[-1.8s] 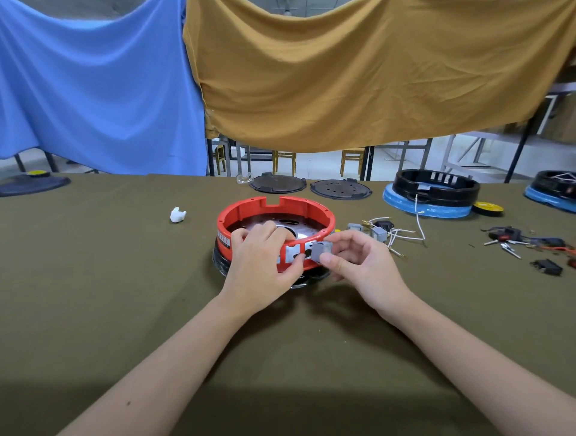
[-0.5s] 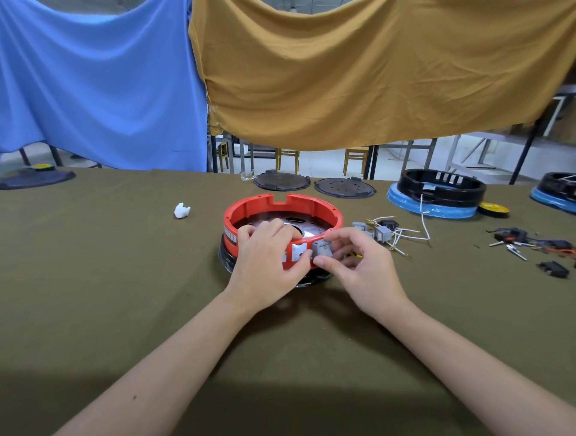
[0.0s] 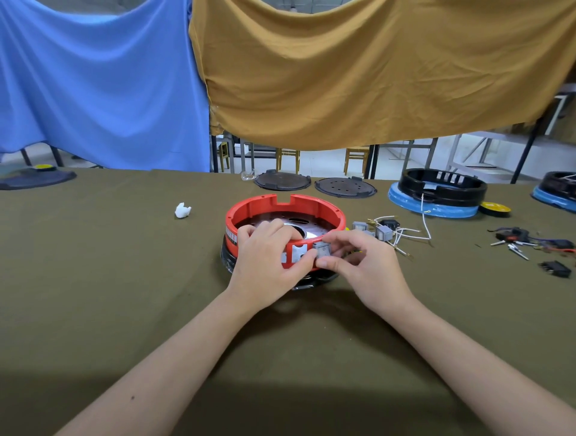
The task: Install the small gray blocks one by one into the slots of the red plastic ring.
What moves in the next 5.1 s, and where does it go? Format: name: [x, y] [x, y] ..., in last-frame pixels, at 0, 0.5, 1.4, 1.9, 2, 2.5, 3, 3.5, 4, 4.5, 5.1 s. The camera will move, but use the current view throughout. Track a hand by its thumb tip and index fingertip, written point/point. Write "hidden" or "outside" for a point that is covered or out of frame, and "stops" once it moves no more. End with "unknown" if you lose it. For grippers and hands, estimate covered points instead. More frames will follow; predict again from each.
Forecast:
red plastic ring: [284, 234] [288, 235] [291, 234] [295, 235] stops
small gray block: [321, 251] [315, 257] [316, 258] [311, 261] stops
left hand: [315, 248]/[302, 244] [309, 251]/[296, 250] [307, 248]/[298, 249] [302, 250]/[292, 253] [302, 250]/[292, 253] [301, 248]/[287, 258] [300, 246]/[287, 258] [305, 250]/[292, 258] [304, 246]/[295, 255] [301, 268]/[297, 247] [300, 260]/[299, 250]
right hand: [317, 259]/[320, 240] [325, 250]/[319, 236] [322, 247]/[317, 237] [317, 248]/[316, 244] [317, 249]/[315, 244] [316, 246]/[313, 247] [316, 246]/[312, 248] [318, 249]/[311, 246] [316, 247]/[309, 247] [320, 267]/[319, 242] [320, 260]/[320, 245]

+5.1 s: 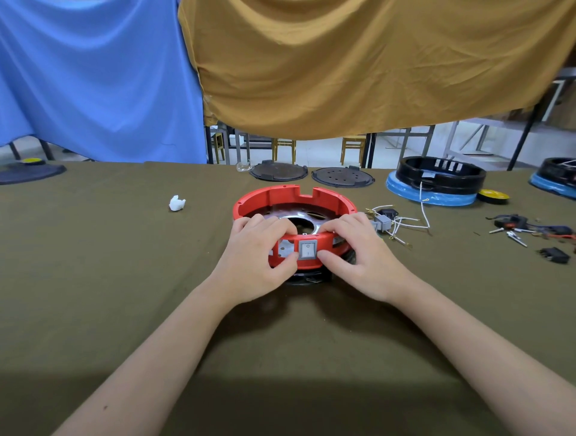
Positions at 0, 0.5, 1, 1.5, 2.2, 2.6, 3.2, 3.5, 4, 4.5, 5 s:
red plastic ring: [294, 227] [295, 227] [296, 227] [295, 226] [263, 221] [266, 220] [271, 219] [272, 221] stops
small gray block: [308, 249] [306, 249] [307, 248] [307, 249] [306, 235] [312, 229] [315, 231] [318, 232] hidden hidden hidden
small gray block: hidden hidden hidden hidden [368, 227] [368, 226] [347, 218] [333, 235] [323, 229] [326, 228] [319, 238]
left hand: [298, 252]/[297, 241] [303, 240]/[298, 238] [302, 244]/[298, 239] [305, 242]/[299, 240] [283, 234]/[280, 224] [287, 236]/[290, 226] [289, 231]/[289, 227] [286, 236]/[290, 225] [291, 233]/[287, 234] [291, 236]/[289, 236] [290, 234]/[290, 230]
right hand: [318, 251]/[318, 236] [316, 240]/[316, 239] [313, 244]/[316, 238] [313, 243]/[314, 237] [383, 230]/[377, 214] [362, 231]/[366, 221] [356, 213]/[340, 205] [335, 246]/[324, 220] [329, 235]/[316, 216] [335, 222]/[317, 219] [326, 233]/[317, 225]

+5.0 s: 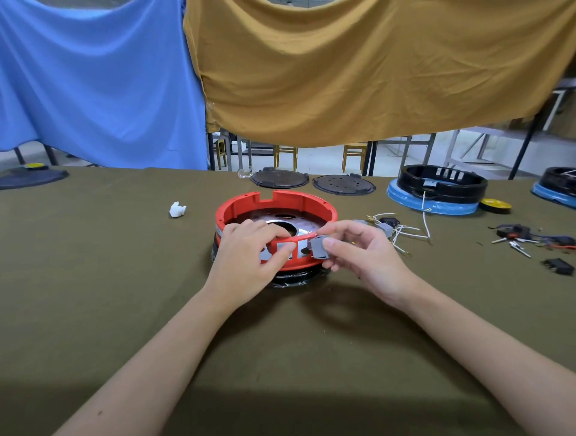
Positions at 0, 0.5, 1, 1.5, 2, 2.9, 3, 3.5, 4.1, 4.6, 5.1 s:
small gray block: [320, 247] [315, 250] [312, 250] stops
left hand: [290, 243]/[290, 239] [292, 242]/[292, 238] [294, 242]/[294, 239] [297, 244]/[295, 238] [308, 249]/[296, 244] [306, 244]/[295, 248] [305, 245]/[294, 248] [306, 246]/[295, 247] [305, 244]/[292, 248] [303, 242]/[292, 249] [304, 257]/[297, 244]
right hand: [326, 241]/[318, 233] [318, 250]/[320, 238] [313, 252]/[322, 241] [315, 252]/[320, 251] [317, 248]/[319, 248] [315, 244]/[306, 235] [317, 242]/[306, 235] [316, 241]/[306, 233] [315, 239]/[306, 233] [314, 238]/[306, 234] [322, 243]/[310, 228]

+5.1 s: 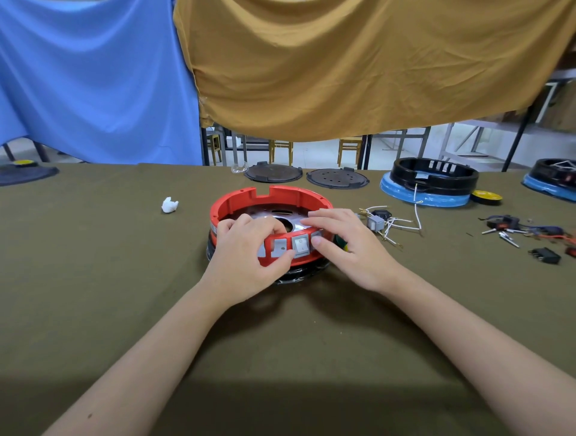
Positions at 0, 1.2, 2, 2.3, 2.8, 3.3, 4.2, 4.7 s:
small gray block: [317, 240] hidden [315, 231] [318, 229] [317, 228] [317, 229] hidden hidden
small gray block: [376, 223] [376, 223] [374, 224] [371, 220] [367, 214] [361, 207] [329, 227] [310, 231]
left hand: [294, 250]/[287, 237] [292, 239]/[287, 239] [273, 238]/[278, 233] [276, 237]/[284, 229] [278, 239]/[282, 232] [275, 240]/[283, 229] [277, 241]/[284, 232] [279, 242]/[280, 233]
right hand: [313, 236]/[301, 222] [307, 234]/[301, 226] [371, 229]/[367, 209] [363, 229]/[365, 228] [366, 224]/[364, 213] [365, 199]/[345, 198] [331, 239]/[330, 217] [306, 247]/[307, 220]

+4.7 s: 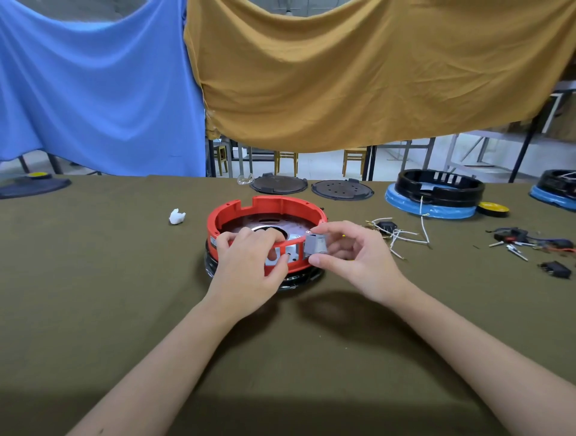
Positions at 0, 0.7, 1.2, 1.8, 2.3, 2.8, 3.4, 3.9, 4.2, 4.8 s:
red plastic ring: [266, 236] [269, 234] [272, 237] [273, 238] [274, 238] [276, 238] [279, 239] stops
small gray block: [315, 245] [309, 252] [301, 256] [300, 258] [300, 258] [299, 260] stops
left hand: [285, 255]/[286, 246] [271, 246]/[282, 242] [277, 253]/[289, 240] [294, 260]/[294, 244] [292, 254]/[296, 246] [291, 252]/[287, 256] [290, 251]/[287, 258] [291, 249]/[287, 258] [292, 247]/[288, 255] [288, 244]/[289, 254]
right hand: [311, 260]/[312, 233] [304, 269]/[304, 238] [297, 272]/[299, 244] [294, 271]/[296, 245] [300, 253]/[303, 234] [308, 248]/[303, 242] [307, 247]/[300, 245] [303, 244]/[302, 245] stops

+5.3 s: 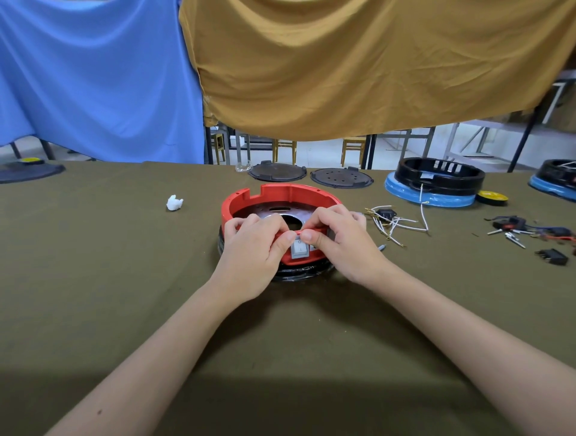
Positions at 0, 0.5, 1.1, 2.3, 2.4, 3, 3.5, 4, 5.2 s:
red plastic ring: [282, 226] [282, 225] [282, 224] [285, 224] [286, 224] [280, 224] [279, 226] [276, 218] [274, 215]
small gray block: hidden hidden hidden hidden hidden hidden [329, 238] [326, 226] hidden
small gray block: hidden hidden hidden hidden hidden [320, 237] [314, 243] [312, 233] [309, 230]
small gray block: [300, 247] [299, 249] [299, 245] [296, 245] [294, 245] [279, 244] [270, 248] [271, 236] [271, 234]
small gray block: [354, 217] [354, 217] [354, 217] [354, 217] [354, 217] [354, 217] [354, 217] [354, 217] [314, 202]
left hand: [291, 229]/[289, 241] [293, 232]/[286, 240] [288, 237]/[288, 233] [287, 235]/[285, 238] [286, 235]/[282, 237] [286, 237]/[284, 234] [280, 239]/[282, 236] [280, 230]/[284, 222] [274, 228]/[277, 220]
right hand: [299, 230]/[304, 234] [300, 232]/[303, 231] [310, 226]/[302, 226] [303, 233]/[306, 230] [301, 233]/[306, 231] [306, 241]/[312, 226] [299, 250]/[308, 231] [365, 216]/[353, 196] [323, 199]/[313, 191]

